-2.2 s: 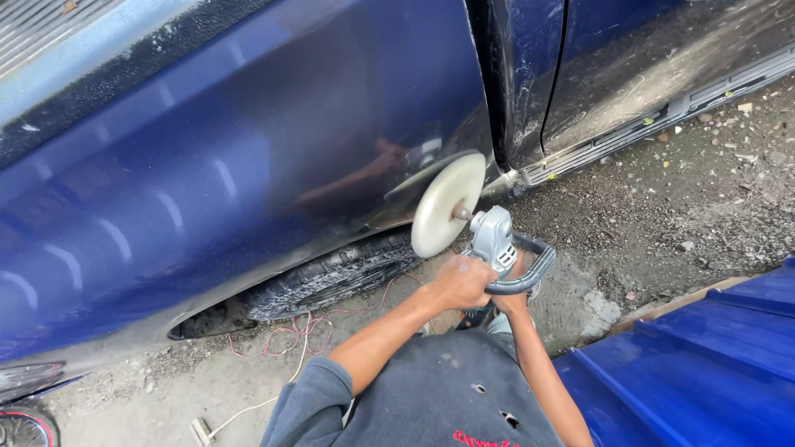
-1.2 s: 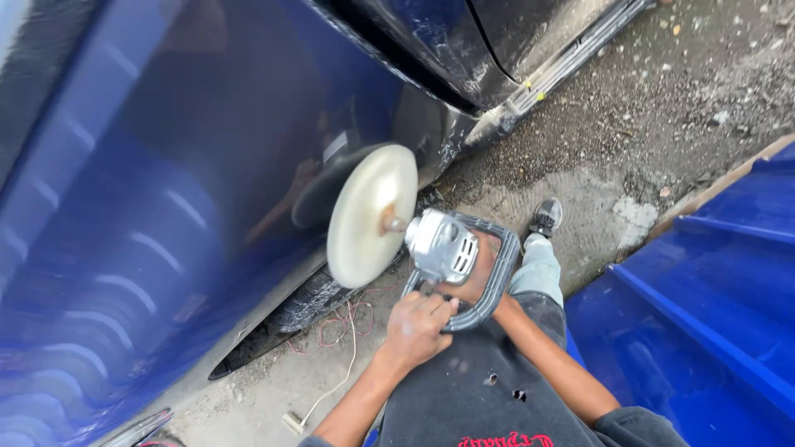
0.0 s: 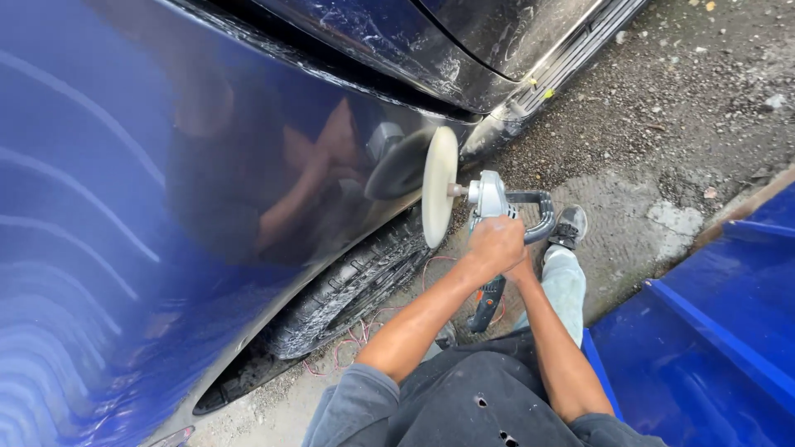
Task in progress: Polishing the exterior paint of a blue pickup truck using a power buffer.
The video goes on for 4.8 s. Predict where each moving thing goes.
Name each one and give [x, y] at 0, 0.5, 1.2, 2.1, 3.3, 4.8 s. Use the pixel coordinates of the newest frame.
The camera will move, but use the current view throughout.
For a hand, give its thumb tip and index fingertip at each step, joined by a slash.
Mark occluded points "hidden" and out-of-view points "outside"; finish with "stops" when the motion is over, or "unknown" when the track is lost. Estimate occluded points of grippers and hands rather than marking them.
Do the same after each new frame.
power buffer with white pad: [488, 202] [490, 198] [492, 201] [479, 203] [486, 221] [454, 254]
left hand: [519, 242]/[512, 237] [513, 246]/[506, 242] [510, 240]/[504, 236] [498, 241]/[495, 235] [505, 261]/[504, 255] [497, 308]/[473, 294]
right hand: [488, 253]/[498, 235] [488, 238]/[517, 199] [490, 242]/[519, 204] [473, 245]/[497, 214] [481, 267]/[491, 252] [440, 293]/[449, 279]

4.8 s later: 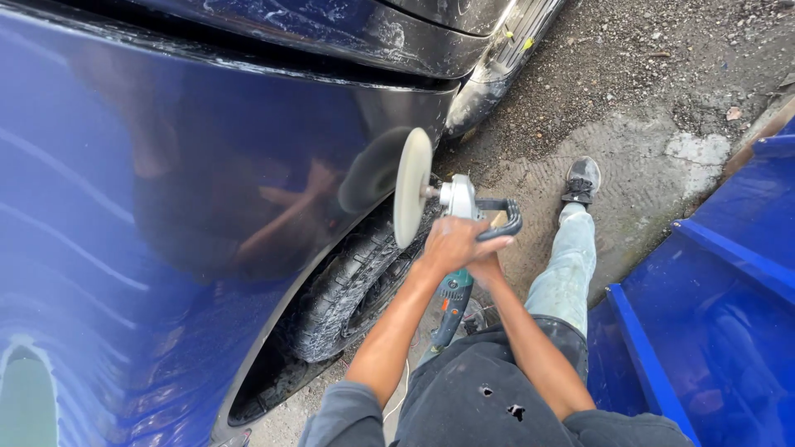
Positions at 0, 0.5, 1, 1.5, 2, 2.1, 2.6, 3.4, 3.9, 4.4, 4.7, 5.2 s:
power buffer with white pad: [458, 205] [467, 218] [484, 205] [454, 220] [455, 220] [459, 211] [459, 173] [459, 165] [464, 151] [458, 178] [469, 167] [470, 170]
left hand: [510, 245]/[484, 238] [534, 261]/[507, 248] [558, 224]/[537, 203] [518, 266]/[488, 255] [513, 255]/[483, 252] [514, 241]/[486, 239] [500, 202]/[484, 196] [503, 186]/[483, 185] [511, 168]/[487, 170] [512, 192]/[488, 195] [531, 180]/[509, 182] [529, 178]/[514, 174]
right hand: [453, 251]/[461, 236] [465, 262]/[467, 251] [477, 251]/[478, 242] [454, 272]/[457, 258] [449, 270]/[457, 250] [450, 262]/[461, 240] [461, 215]/[473, 194] [461, 205]/[474, 180] [461, 195]/[466, 182] [463, 222]/[463, 208] [465, 214]/[474, 188] [464, 213]/[467, 202]

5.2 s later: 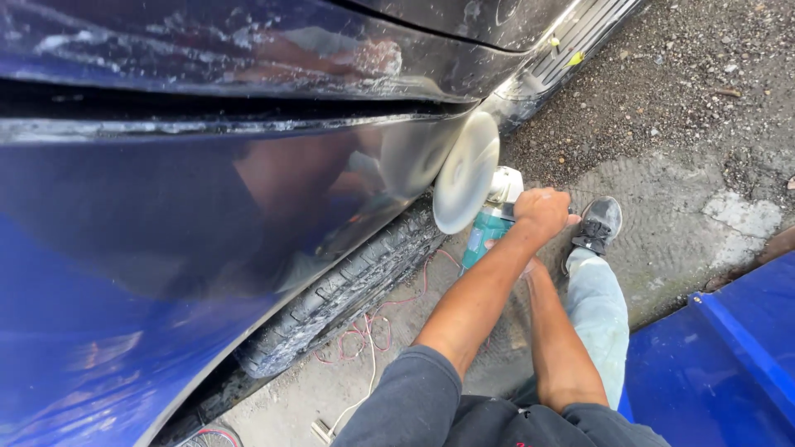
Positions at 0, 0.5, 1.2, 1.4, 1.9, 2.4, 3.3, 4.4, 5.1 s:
power buffer with white pad: [499, 195] [501, 197] [471, 233] [488, 207] [504, 154] [502, 174] [502, 190] [511, 182] [519, 190]
left hand: [580, 221]/[559, 209] [583, 236]/[559, 220] [537, 314]/[511, 272] [544, 272]/[519, 250] [576, 193]/[540, 187] [558, 244]/[527, 227] [550, 273]/[518, 255] [594, 224]/[559, 217] [597, 219]/[575, 206]
right hand: [485, 248]/[491, 230] [484, 249]/[486, 240] [471, 269]/[504, 233] [477, 259]/[511, 223] [494, 208]/[503, 184] [489, 224]/[520, 188] [493, 237]/[522, 204] [506, 230]/[510, 212] [506, 242]/[512, 216]

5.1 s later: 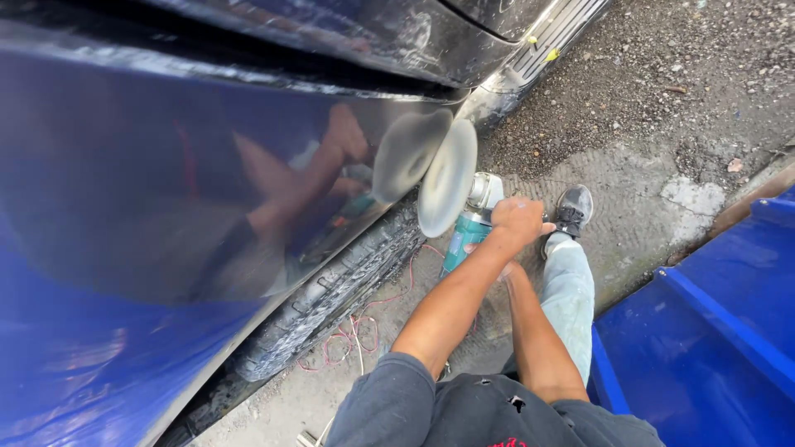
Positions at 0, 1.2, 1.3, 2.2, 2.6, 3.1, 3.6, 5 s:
power buffer with white pad: [482, 199] [423, 268] [441, 249] [512, 125] [474, 146] [360, 287] [349, 279] [361, 281]
left hand: [554, 229]/[533, 217] [459, 375]/[437, 341] [480, 342]/[456, 313] [582, 205]/[558, 170] [532, 288]/[498, 229] outside/[328, 418] [347, 432]/[313, 396] [368, 420]/[332, 386]
right hand: [469, 249]/[475, 224] [430, 296]/[460, 261] [441, 285]/[471, 250] [506, 182]/[532, 152] [481, 196]/[509, 148] [405, 279]/[432, 248] [373, 288]/[417, 253] [375, 298]/[418, 259]

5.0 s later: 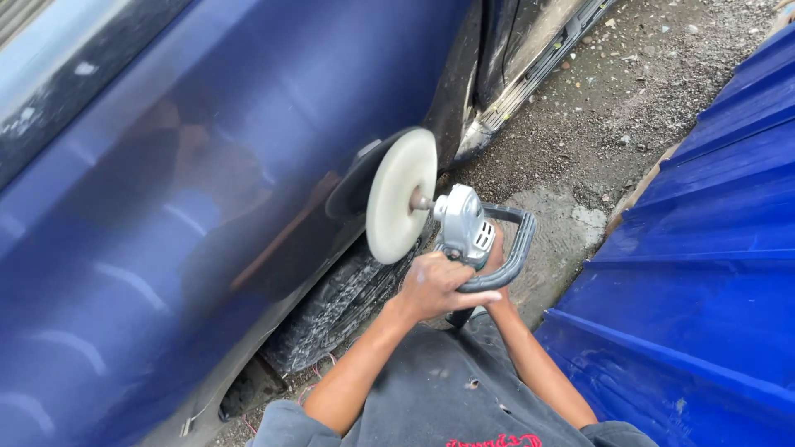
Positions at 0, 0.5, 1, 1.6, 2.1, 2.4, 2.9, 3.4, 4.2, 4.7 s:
power buffer with white pad: [462, 223] [477, 210] [448, 201] [480, 122] [459, 93] [385, 158] [279, 270] [182, 371] [277, 262] [351, 169]
left hand: [495, 299]/[457, 288] [512, 258]/[483, 250] [489, 282]/[456, 268] [519, 185]/[483, 177] [472, 161]/[444, 164] [391, 244]/[357, 253] [247, 402]/[223, 388] outside [252, 363]/[238, 340] [307, 308]/[277, 305]
right hand: [452, 259]/[487, 224] [464, 255]/[484, 232] [461, 276]/[494, 206] [499, 242]/[502, 230] [526, 196]/[527, 178] [497, 223]/[500, 202] [431, 301]/[435, 280] [365, 366]/[354, 336] [425, 301]/[421, 275] [445, 253]/[451, 239]

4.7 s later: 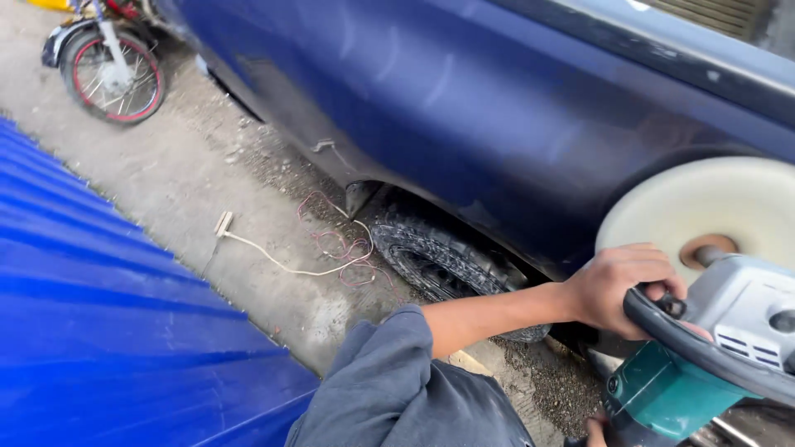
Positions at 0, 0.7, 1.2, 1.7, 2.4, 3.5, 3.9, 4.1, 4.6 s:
power buffer with white pad: [739, 317] [453, 179] [388, 148] [549, 299] [622, 377] [430, 265] [510, 329] [533, 344] [572, 377]
left hand: [655, 321]/[669, 298] [370, 177]/[365, 159] [315, 154]/[334, 146] [498, 295]/[482, 283] [559, 393]/[569, 383] [395, 275]/[394, 260] [486, 339]/[479, 323] [513, 356]/[504, 338] [529, 383]/[532, 372]
right hand: [587, 400]/[605, 405] [429, 314]/[453, 313] [393, 291]/[415, 279] [461, 384]/[472, 390] [471, 365]/[490, 364] [412, 319]/[431, 318] [443, 347]/[461, 341] [450, 348]/[458, 348] [439, 351]/[460, 345]

